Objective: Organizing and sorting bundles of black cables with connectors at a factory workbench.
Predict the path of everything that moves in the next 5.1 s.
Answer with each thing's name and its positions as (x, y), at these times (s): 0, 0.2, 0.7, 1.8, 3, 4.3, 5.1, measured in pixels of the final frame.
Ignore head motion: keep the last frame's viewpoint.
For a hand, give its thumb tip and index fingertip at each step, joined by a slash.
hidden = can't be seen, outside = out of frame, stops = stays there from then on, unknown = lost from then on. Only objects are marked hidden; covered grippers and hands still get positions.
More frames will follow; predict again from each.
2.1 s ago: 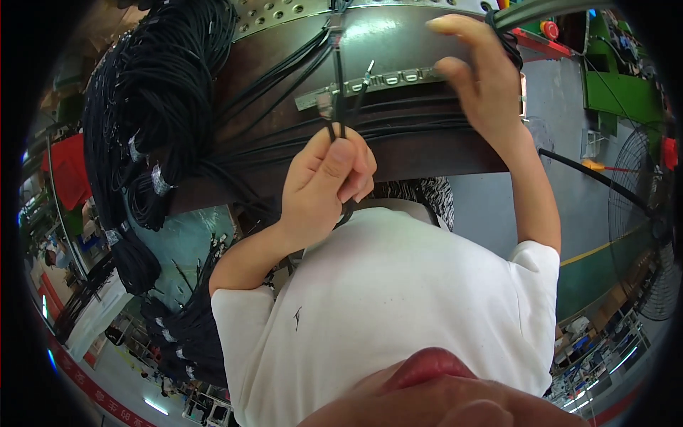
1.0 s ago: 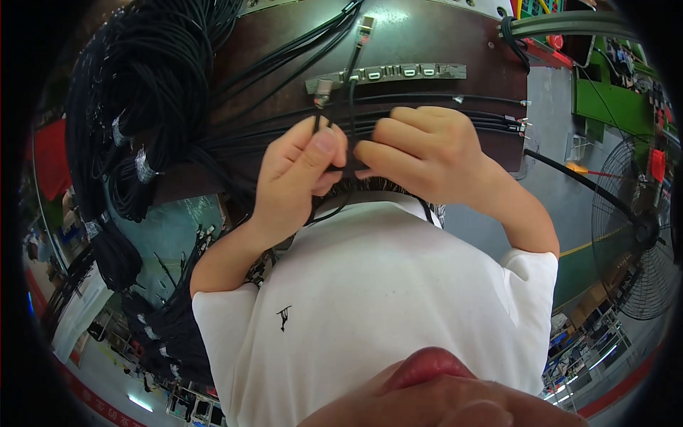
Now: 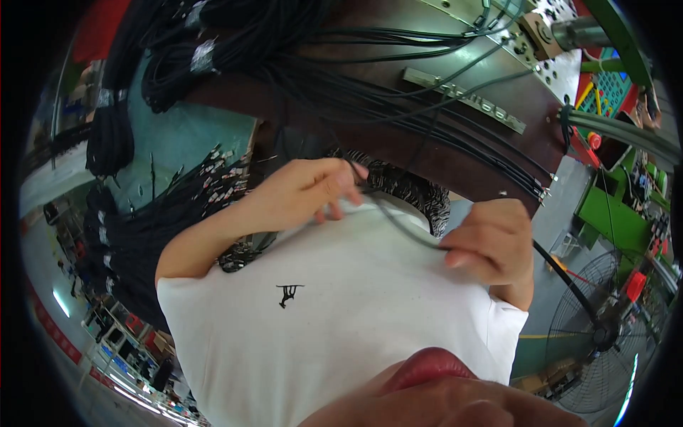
single black cable with connector: (393, 222) (309, 223) (267, 197) (231, 298) hidden hidden hidden
slotted metal fixture bar: (465, 98) (465, 98) (465, 98) (465, 98) (465, 98) (465, 98) (450, 109)
bunch of black cables with connectors: (443, 94) (443, 94) (443, 94) hidden hidden (435, 115) (416, 141)
left hand: (346, 169)/(354, 182) (290, 134)/(316, 137) (253, 143)/(268, 159) (226, 297)/(245, 307) (310, 250)/(317, 261) (435, 119)/(430, 158) (413, 148)/(415, 189)
right hand: (437, 257)/(446, 242) (376, 236)/(372, 224) (300, 98)/(278, 100) (317, 43)/(290, 49) (347, 280)/(347, 262) (478, 114)/(486, 99) (454, 122)/(462, 116)

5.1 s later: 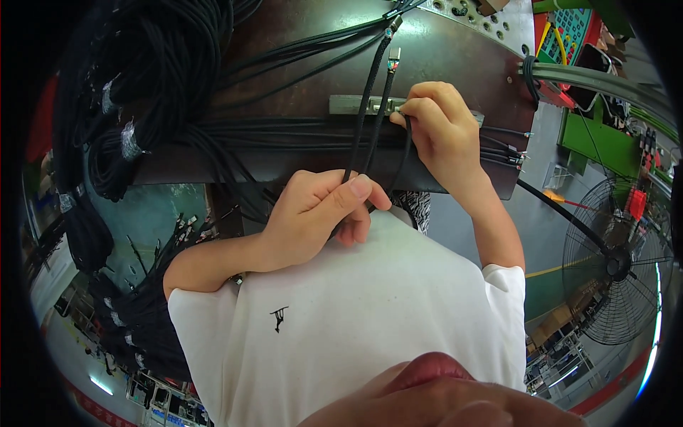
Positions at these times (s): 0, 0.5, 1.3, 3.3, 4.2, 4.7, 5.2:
slotted metal fixture bar: (393, 107) (403, 107) (413, 102) (415, 82) (387, 78) outside outside
slotted metal fixture bar: hidden hidden hidden outside (390, 10) stops
bunch of black cables with connectors: (309, 51) (309, 51) (309, 51) (376, 27) hidden hidden hidden
bunch of black cables with connectors: (361, 165) (394, 182) (406, 174) (423, 165) (381, 152) (365, 13) (379, 23)
left hand: (359, 176)/(377, 209) (389, 198)/(400, 213) (404, 190)/(405, 212) (405, 20)/(397, 55) (372, 139)/(374, 139) outside outside
right hand: (401, 117)/(408, 111) (439, 114)/(439, 108) (442, 105)/(454, 100) outside (416, 85)/(413, 65) outside outside

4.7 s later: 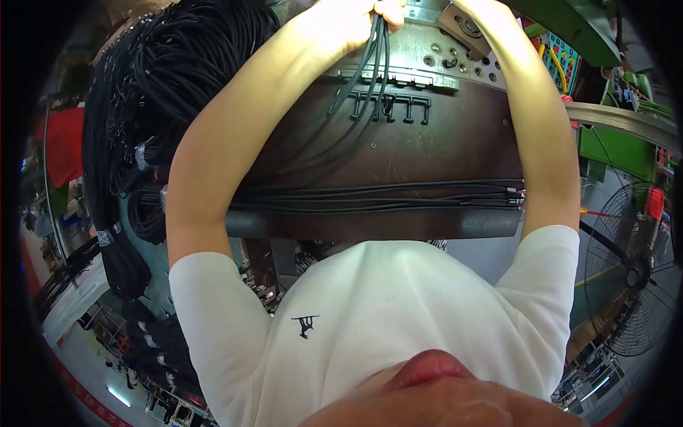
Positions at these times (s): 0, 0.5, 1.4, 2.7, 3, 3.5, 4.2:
slotted metal fixture bar: (418, 11) (392, 10) hidden hidden hidden hidden hidden
bunch of black cables with connectors: (363, 85) (374, 99) (343, 112) stops
black comb-shaped plastic runner: (384, 104) (384, 104) (384, 104) (384, 104) (384, 104) (455, 115) hidden
left hand: outside outside (346, 38)/outside (289, 218)/(285, 214) (374, 199)/(380, 152) (287, 265)/(270, 259) (338, 174)/(333, 166)
right hand: outside outside (457, 25)/(461, 4) (480, 213)/(483, 205) (452, 202)/(450, 192) (477, 126)/(483, 114) (465, 209)/(466, 200)

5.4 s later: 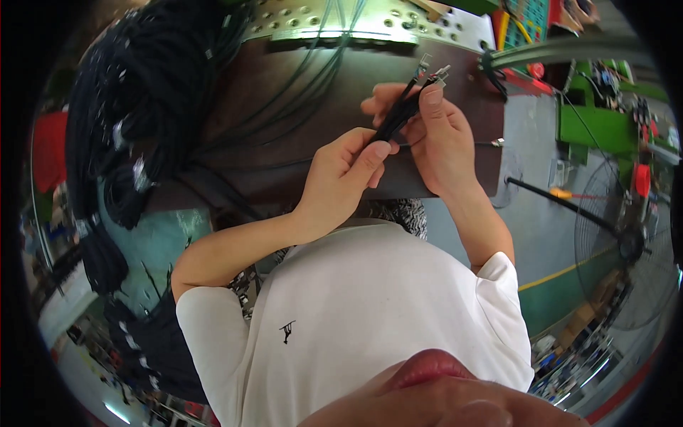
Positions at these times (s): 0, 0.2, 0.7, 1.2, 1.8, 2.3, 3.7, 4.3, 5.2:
slotted metal fixture bar: (344, 38) (344, 38) (374, 80) (377, 91) (374, 88) (369, 91) (371, 83) (369, 83) (375, 95)
bunch of black cables with connectors: (391, 123) (336, 123) (328, 123) (316, 131) (328, 129) (337, 156) (377, 154) (403, 154) (391, 160)
left hand: (387, 142)/(396, 154) (342, 134)/(358, 135) (336, 128)/(354, 138) (316, 129)/(341, 136) (336, 130)/(355, 150) (336, 136)/(360, 151) (397, 147)/(381, 187) (404, 193)/(396, 160) (330, 46)/(338, 34)
right hand: (431, 87)/(381, 91) (356, 109)/(337, 108) (387, 81)/(391, 65) (361, 86)/(358, 77) (362, 90)/(362, 87) (392, 90)/(382, 80) (403, 89)/(399, 83) (425, 95)/(421, 85) (431, 57)/(424, 40)

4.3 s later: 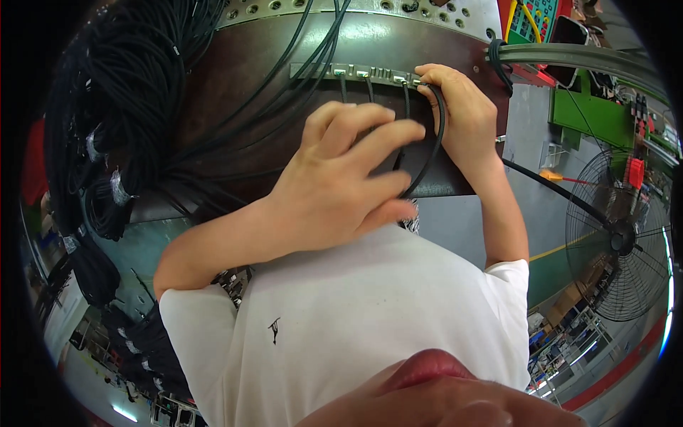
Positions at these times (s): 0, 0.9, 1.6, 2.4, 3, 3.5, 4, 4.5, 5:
slotted metal fixture bar: (368, 74) (374, 88) (374, 88) (368, 97) outside hidden hidden hidden hidden
bunch of black cables with connectors: (283, 91) (283, 91) (331, 37) hidden hidden hidden hidden hidden hidden
bunch of black cables with connectors: (403, 155) (391, 161) (391, 161) (381, 171) (293, 43) (313, 54) (317, 62) stops
left hand: (406, 203)/(397, 165) (324, 31)/(334, 17) outside (110, 116)/(140, 98) outside outside outside outside outside
right hand: (429, 88)/(427, 78) (439, 47)/(433, 27) outside (387, 96)/(388, 65) outside outside outside outside outside

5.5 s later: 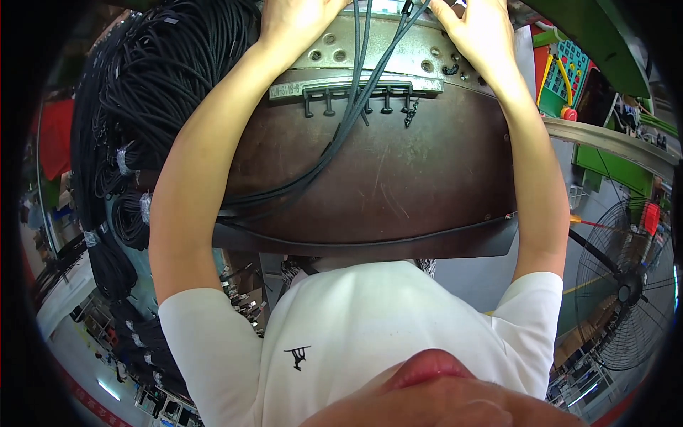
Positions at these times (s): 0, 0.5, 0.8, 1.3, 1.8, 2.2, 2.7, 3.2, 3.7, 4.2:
slotted metal fixture bar: (356, 85) (356, 85) (356, 85) (356, 85) (356, 85) (356, 85) (356, 85) (399, 114) (404, 111) (404, 111)
bunch of black cables with connectors: (350, 120) (350, 120) (349, 128) (349, 128) (349, 128) (349, 128) (349, 128) (294, 109) (315, 132) (315, 132)
black comb-shaped plastic runner: (359, 97) (359, 97) (359, 97) (359, 97) (359, 97) (359, 97) (368, 112) (551, 174) hidden hidden
left hand: outside outside (310, 216)/(326, 154) (275, 221)/(275, 202) (270, 218)/(270, 198) (281, 249)/(277, 234) (367, 196)/(357, 144) (338, 115)/(344, 98) (341, 226)/(372, 193) (225, 133)/(231, 105)
right hand: (436, 2)/outside (437, 5)/outside (474, 35)/(479, 7) (465, 228)/(470, 222) (467, 222)/(473, 210) (523, 216)/(527, 204) (411, 102)/(405, 88) (557, 182)/(563, 167) (461, 77)/(462, 70) (498, 209)/(505, 195)

